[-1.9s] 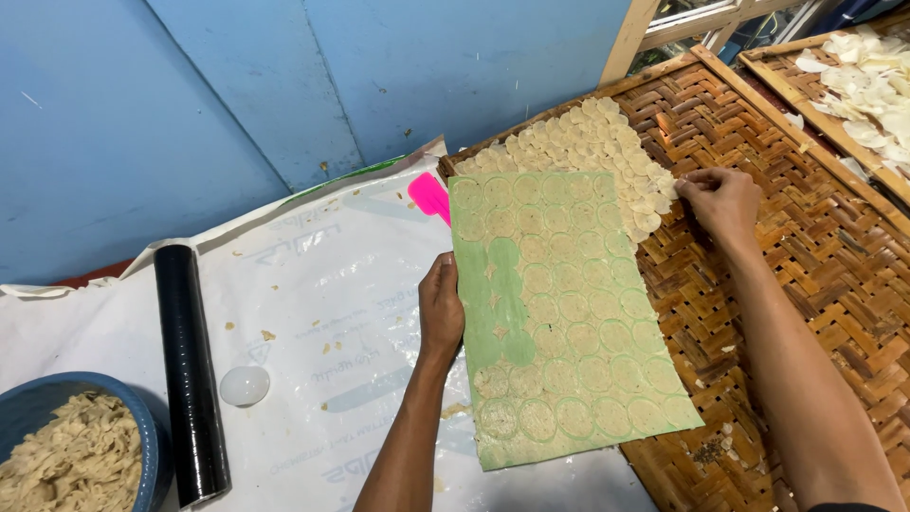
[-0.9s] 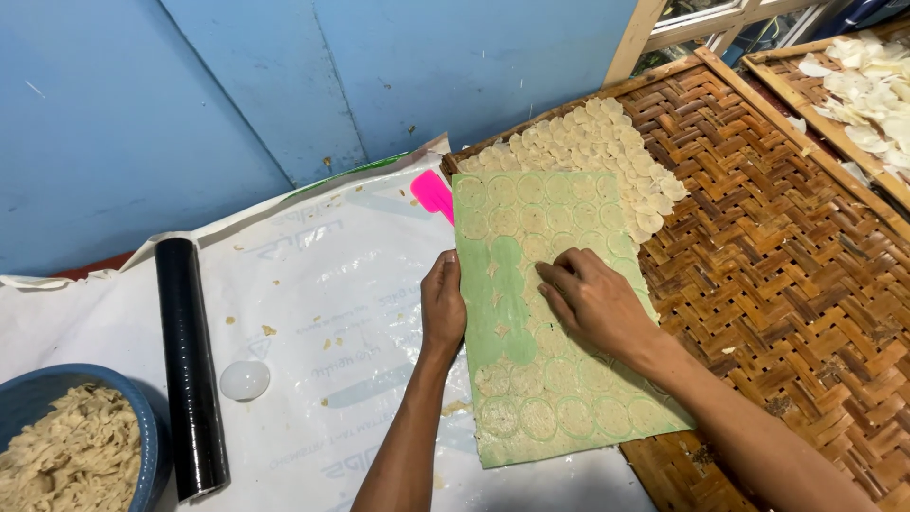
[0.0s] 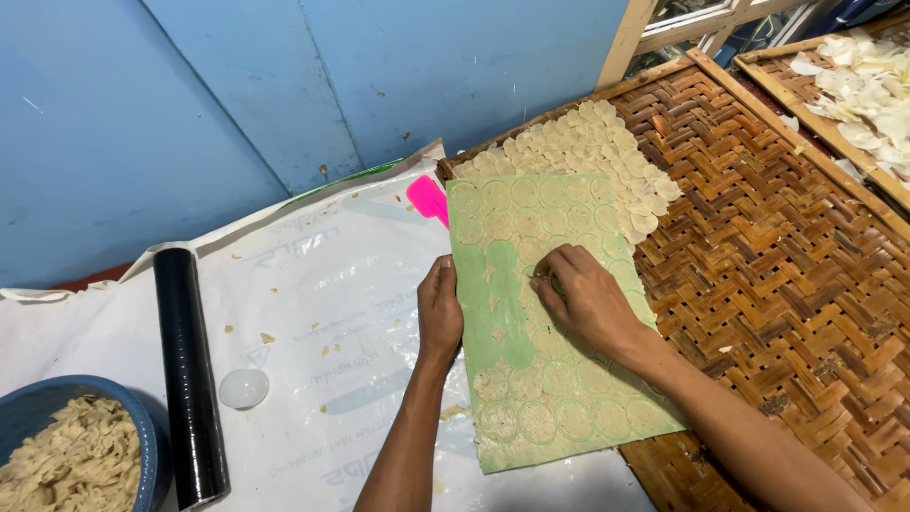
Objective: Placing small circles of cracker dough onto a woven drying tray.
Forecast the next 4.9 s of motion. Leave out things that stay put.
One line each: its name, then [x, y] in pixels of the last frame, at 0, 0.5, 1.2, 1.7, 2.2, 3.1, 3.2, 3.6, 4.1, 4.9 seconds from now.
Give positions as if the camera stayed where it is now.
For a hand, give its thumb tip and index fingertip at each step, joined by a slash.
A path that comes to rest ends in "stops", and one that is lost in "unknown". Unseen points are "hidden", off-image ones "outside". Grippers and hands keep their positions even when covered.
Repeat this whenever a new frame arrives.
small dough circle: [537, 279] [538, 277] [668, 216] [659, 220] stops
small dough circle: [537, 311] [539, 309] [541, 311] [539, 309] [538, 309] [607, 263] [639, 244] [675, 204] [677, 205] [663, 211]
right hand: [537, 282]/[540, 275] [549, 278]/[544, 267] [668, 215]/[673, 209] [585, 272]/[588, 259] [542, 316]/[545, 308] [621, 264]/[621, 252] [642, 247]/[646, 239] [679, 201]/[685, 195] [680, 202]/[688, 190] [548, 348]/[549, 343]

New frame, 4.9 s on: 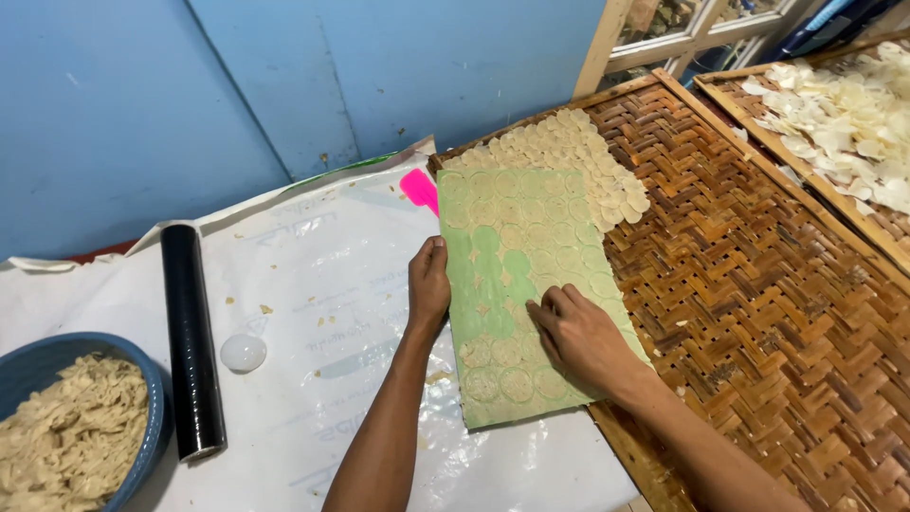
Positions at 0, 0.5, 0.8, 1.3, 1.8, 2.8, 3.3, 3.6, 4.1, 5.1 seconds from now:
green plastic sheet with cut dough: [535, 296] [536, 301] [534, 300] [532, 297] [534, 299] [532, 284] [532, 289] [518, 295] [526, 241] [525, 238]
small dough circle: [530, 316] [534, 318] [535, 317] [529, 326] [591, 178] [587, 115] [589, 113] stops
small dough circle: [513, 238] [517, 237] [517, 237] [514, 235] [514, 232] [514, 231] [514, 235] [502, 242] [508, 183] [503, 187]
small dough circle: [509, 212] [513, 213] [513, 214] [510, 213] [508, 212] [508, 213] [507, 215] [493, 219] [500, 161] [498, 164]
small dough circle: [482, 212] [487, 213] [488, 214] [485, 215] [482, 214] [481, 214] [480, 216] [466, 221] [473, 164] [473, 167]
small dough circle: [505, 185] [509, 185] [509, 185] [507, 186] [503, 185] [504, 186] [505, 186] [490, 191] [497, 132] [493, 137]
small dough circle: [479, 186] [483, 187] [484, 187] [480, 187] [477, 186] [479, 187] [477, 188] [464, 193] [469, 135] [469, 141]
left hand: [437, 242]/[456, 248] [437, 244]/[458, 250] [437, 243]/[459, 251] [441, 245]/[458, 258] [438, 244]/[455, 257] [439, 243]/[457, 255] [437, 244]/[456, 257] [423, 249]/[440, 255] [430, 194]/[446, 203] [431, 196]/[448, 206]
right hand: [537, 323]/[538, 321] [535, 323]/[538, 312] [538, 330]/[532, 309] [536, 330]/[538, 325] [600, 179]/[605, 175] [588, 113]/[598, 106] [598, 110]/[606, 94] [607, 114]/[611, 109] [530, 180]/[521, 170] [507, 194]/[504, 192]

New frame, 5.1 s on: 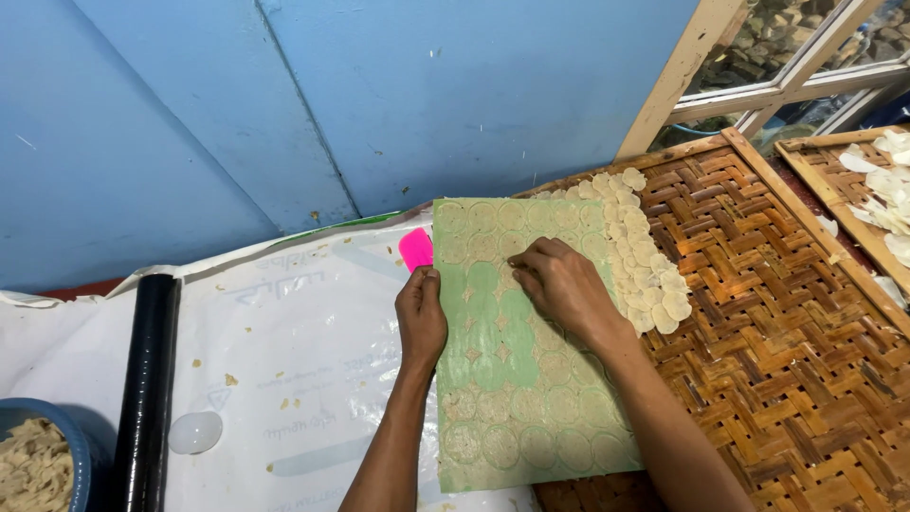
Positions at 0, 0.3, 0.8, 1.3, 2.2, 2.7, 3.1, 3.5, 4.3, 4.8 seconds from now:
small dough circle: [516, 273] [514, 272] [521, 275] [647, 212] [642, 206] [638, 201] [638, 201] [638, 201] hidden hidden
small dough circle: [513, 247] [511, 246] [511, 248] [519, 248] [515, 247] [508, 250] [517, 245] [519, 248] [645, 210] [652, 201]
right hand: [522, 277]/[521, 273] [520, 278]/[522, 272] [528, 283]/[527, 276] [643, 215]/[646, 206] [616, 214]/[631, 208] [522, 251]/[518, 243] [521, 254]/[523, 245] [522, 255]/[524, 248] [643, 220]/[640, 208] [650, 206]/[654, 201]

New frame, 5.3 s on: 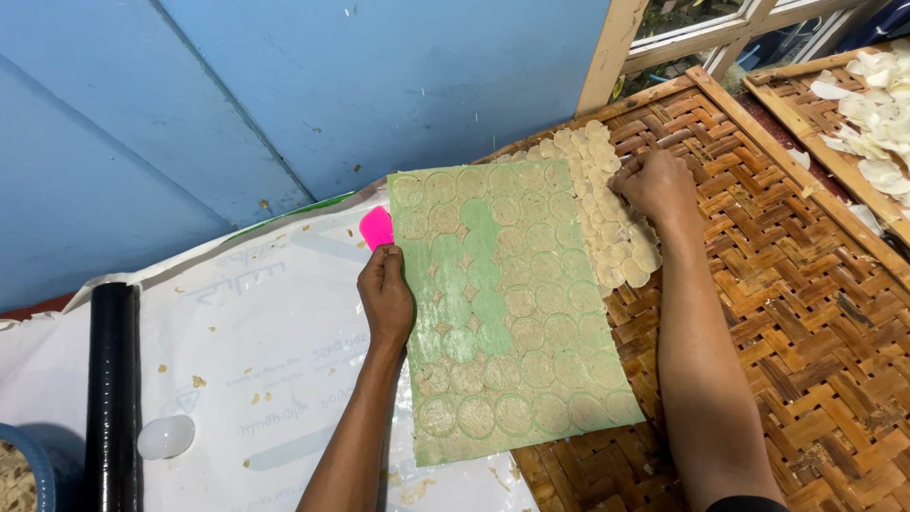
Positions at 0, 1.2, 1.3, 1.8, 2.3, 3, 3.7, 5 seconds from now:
green plastic sheet with cut dough: [500, 309] [506, 311] [505, 312] [508, 313] [508, 346] [510, 354] [515, 354] [511, 349]
small dough circle: [445, 219] [442, 226] [442, 226] [447, 225] [460, 248] [476, 248] [469, 253] [490, 287]
small dough circle: [472, 182] [463, 191] [462, 192] [468, 191] [489, 217] [496, 217] stops
small dough circle: [441, 186] [435, 194] [433, 196] [440, 195] [458, 216] [473, 218] stops
small dough scrap: hidden [475, 286] [476, 299] [483, 298] [487, 333] stops
left hand: [396, 253]/[410, 266] [394, 255]/[411, 263] [397, 256]/[412, 263] [402, 255]/[418, 260] [411, 269]/[413, 291] [416, 272]/[421, 292] stops
right hand: [616, 187]/[617, 188] [494, 285]/[485, 270] [494, 284]/[474, 258] [515, 284]/[518, 259] [503, 258]/[500, 244] [482, 254]/[485, 247] [475, 258]/[472, 250] [494, 293]/[492, 288]

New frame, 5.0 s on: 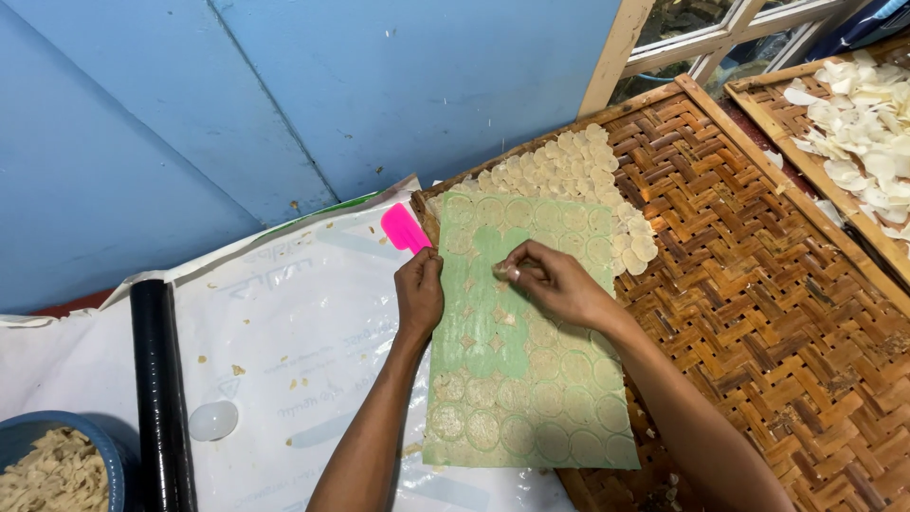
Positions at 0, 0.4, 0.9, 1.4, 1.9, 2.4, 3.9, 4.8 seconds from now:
small dough circle: [506, 272] [523, 252] [618, 180] [623, 174] [615, 169] [622, 174] hidden hidden
small dough circle: [513, 212] [515, 213] [524, 211] [524, 211] [526, 209] [524, 211] [523, 211] [604, 208]
right hand: [510, 276]/[507, 272] [528, 249]/[527, 237] [621, 185]/[623, 182] [620, 179]/[626, 171] [612, 173]/[614, 167] [618, 178]/[623, 171] [526, 217]/[528, 209] [609, 209]/[611, 198]

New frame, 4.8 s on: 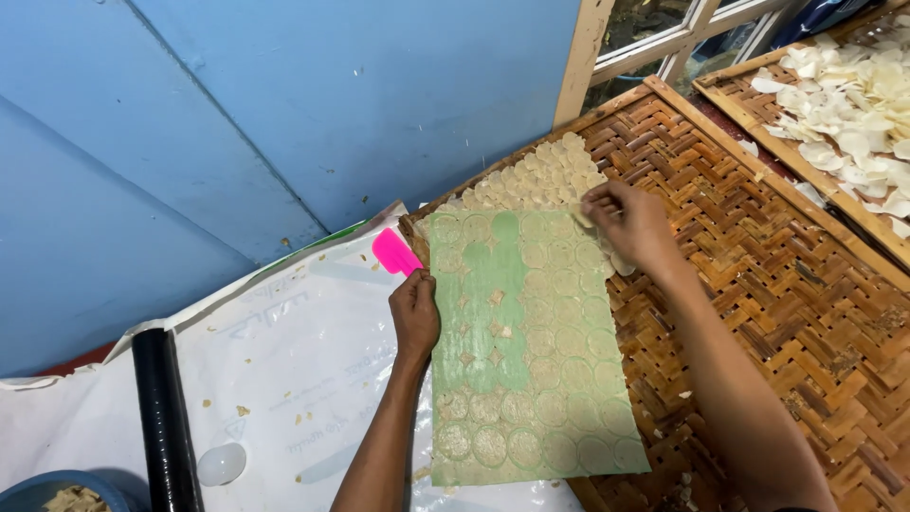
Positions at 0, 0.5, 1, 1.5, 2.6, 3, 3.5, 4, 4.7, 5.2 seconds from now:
small dough circle: [583, 215] [621, 196] [616, 197] hidden hidden hidden hidden hidden hidden hidden
small dough circle: [476, 228] [477, 229] [477, 229] [476, 230] [481, 229] [489, 246] [615, 220] [629, 212] stops
right hand: [587, 215]/[589, 204] [616, 199]/[622, 191] [613, 198]/[618, 190] [491, 257]/[487, 240] [484, 236]/[484, 228] [483, 257]/[484, 242] [623, 224]/[625, 212] [634, 217]/[637, 208] [635, 214]/[641, 209] [643, 211]/[640, 195]

